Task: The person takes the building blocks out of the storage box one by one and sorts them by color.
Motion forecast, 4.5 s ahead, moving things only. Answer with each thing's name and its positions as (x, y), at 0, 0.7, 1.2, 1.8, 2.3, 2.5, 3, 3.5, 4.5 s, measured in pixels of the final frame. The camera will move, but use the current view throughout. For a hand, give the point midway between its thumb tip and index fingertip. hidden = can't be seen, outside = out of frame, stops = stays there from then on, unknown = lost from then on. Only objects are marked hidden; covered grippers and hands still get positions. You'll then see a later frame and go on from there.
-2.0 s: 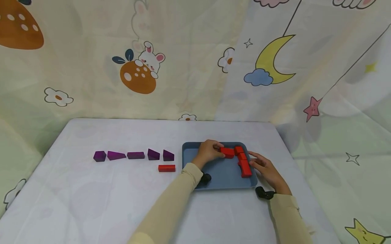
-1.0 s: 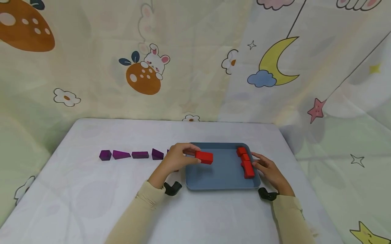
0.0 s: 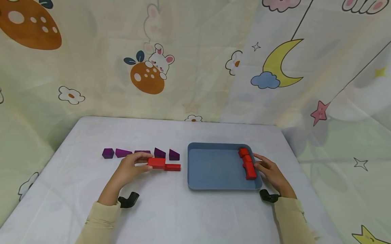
left hand: (153, 163) (150, 166) (168, 156) (206, 148) (228, 144) (235, 146) (243, 151) (245, 153) (239, 151)

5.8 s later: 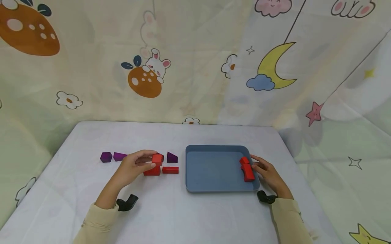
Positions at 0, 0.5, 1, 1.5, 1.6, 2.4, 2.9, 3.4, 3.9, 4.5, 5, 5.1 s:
red polygonal prism block: (158, 159) (135, 166) stops
red arch block: (248, 173) (248, 173) (248, 173) (248, 173) (248, 173) (248, 173) (248, 173) (248, 173) (249, 172) (242, 169) (223, 170) (217, 170)
left hand: (156, 159) (134, 167) (133, 169) (151, 166) (160, 167) (216, 168) (238, 168) (248, 169) (250, 172) (243, 171) (224, 171) (218, 170)

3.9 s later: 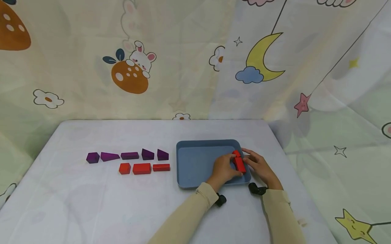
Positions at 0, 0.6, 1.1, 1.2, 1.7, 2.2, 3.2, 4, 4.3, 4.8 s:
red arch block: (240, 165) (233, 163) (214, 166) (208, 165) (173, 164) (140, 168) (109, 172) stops
left hand: (241, 166) (234, 164) (215, 166) (209, 166) (171, 166) (139, 168) (108, 173) (116, 166) (137, 159) (180, 150)

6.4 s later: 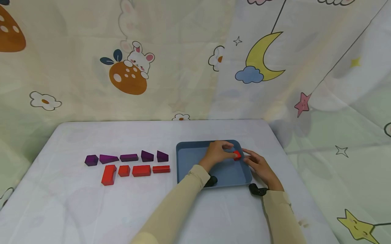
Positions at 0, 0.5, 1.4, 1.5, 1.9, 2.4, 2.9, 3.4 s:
small red cube: (237, 155) (237, 155) (229, 150) (226, 151) (215, 153) (193, 158) (163, 161) (123, 169)
left hand: (238, 151) (239, 155) (233, 151) (231, 151) (218, 155) (196, 159) (164, 163) (123, 169)

